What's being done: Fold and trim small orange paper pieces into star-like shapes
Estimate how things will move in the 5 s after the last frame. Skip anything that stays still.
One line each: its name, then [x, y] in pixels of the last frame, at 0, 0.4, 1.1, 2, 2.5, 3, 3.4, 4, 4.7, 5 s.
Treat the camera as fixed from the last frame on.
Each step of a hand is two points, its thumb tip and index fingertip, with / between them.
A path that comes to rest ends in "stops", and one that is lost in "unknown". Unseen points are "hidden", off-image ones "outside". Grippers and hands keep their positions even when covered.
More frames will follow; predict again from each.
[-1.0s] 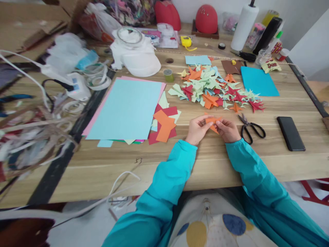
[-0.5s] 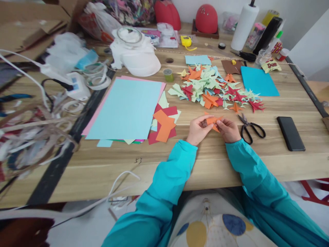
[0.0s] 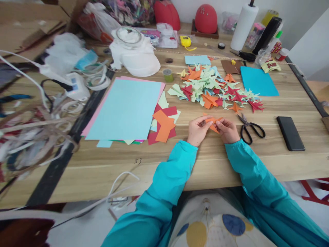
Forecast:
folded orange paper piece: [214, 123] [214, 123] [213, 123] [213, 124] [213, 125] [212, 124] [210, 124] [217, 125] [221, 125] [221, 125]
left hand: [213, 122]/[212, 117] [216, 125]/[214, 117] [215, 124]/[212, 114] [216, 125]/[213, 115] [216, 124]/[213, 116] [214, 122]/[212, 113] [214, 123]/[210, 114] [215, 124]/[215, 117] [218, 128]/[219, 124] [217, 126]/[218, 123]

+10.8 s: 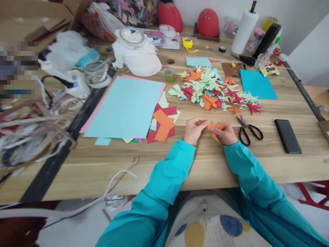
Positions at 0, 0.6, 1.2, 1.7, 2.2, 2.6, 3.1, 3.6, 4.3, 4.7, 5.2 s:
folded orange paper piece: [216, 129] [216, 129] [215, 129] [217, 127] [214, 128] [213, 125] [211, 121] [212, 118] [212, 121] [211, 123] [211, 124]
left hand: [211, 121]/[209, 121] [211, 120]/[210, 120] [209, 119]/[209, 119] [210, 126]/[214, 123] [211, 128]/[216, 120] [211, 121]/[211, 119] [209, 121]/[211, 115] [211, 123]/[216, 121] [213, 123]/[213, 120] [212, 124]/[210, 122] [212, 125]/[210, 122]
right hand: [211, 129]/[211, 130] [211, 128]/[211, 129] [214, 125]/[212, 130] [219, 119]/[217, 124] [216, 122]/[215, 127] [215, 123]/[212, 126] [211, 128]/[213, 123] [215, 125]/[215, 123] [211, 131]/[214, 120] [209, 130]/[213, 120] [208, 132]/[213, 120]

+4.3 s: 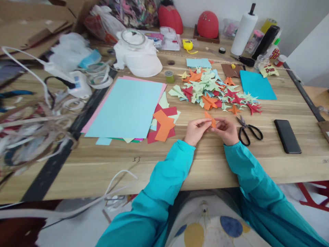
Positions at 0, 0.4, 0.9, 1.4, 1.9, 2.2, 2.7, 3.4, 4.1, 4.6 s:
left hand: [213, 123]/[212, 120] [211, 124]/[209, 122] [212, 125]/[210, 122] [209, 122]/[210, 121] [210, 122]/[212, 123] [211, 122]/[212, 123] [211, 123]/[211, 122] [213, 124]/[209, 112] [214, 125]/[211, 122] [214, 125]/[211, 122]
right hand: [210, 131]/[214, 120] [208, 130]/[213, 121] [207, 132]/[213, 120] [215, 124]/[214, 124] [214, 126]/[214, 126] [212, 129]/[215, 122] [212, 128]/[211, 126] [213, 127]/[214, 126] stops

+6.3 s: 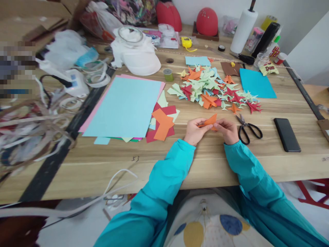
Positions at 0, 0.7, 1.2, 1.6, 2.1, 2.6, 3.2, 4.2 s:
left hand: [215, 126]/[210, 121] [216, 128]/[212, 121] [213, 123]/[209, 119] [212, 123]/[210, 119] [210, 121]/[207, 120] [210, 120]/[207, 119] [212, 121]/[208, 119] [216, 129]/[211, 120]
right hand: [213, 124]/[214, 125] [215, 124]/[215, 126] [216, 121]/[214, 125] [211, 126]/[211, 128] [213, 126]/[209, 128] [217, 122]/[215, 129] [218, 120]/[215, 125] [215, 122]/[216, 126]

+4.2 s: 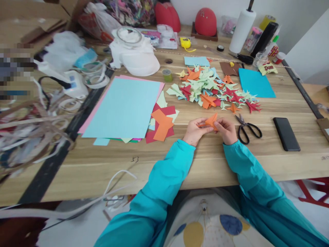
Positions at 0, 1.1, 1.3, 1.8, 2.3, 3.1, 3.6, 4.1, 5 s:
left hand: [215, 129]/[211, 120] [216, 129]/[212, 121] [216, 129]/[212, 121] [211, 122]/[209, 119] [214, 126]/[211, 119] [213, 126]/[211, 123] [213, 125]/[209, 122] [211, 122]/[211, 119] [210, 122]/[208, 117]

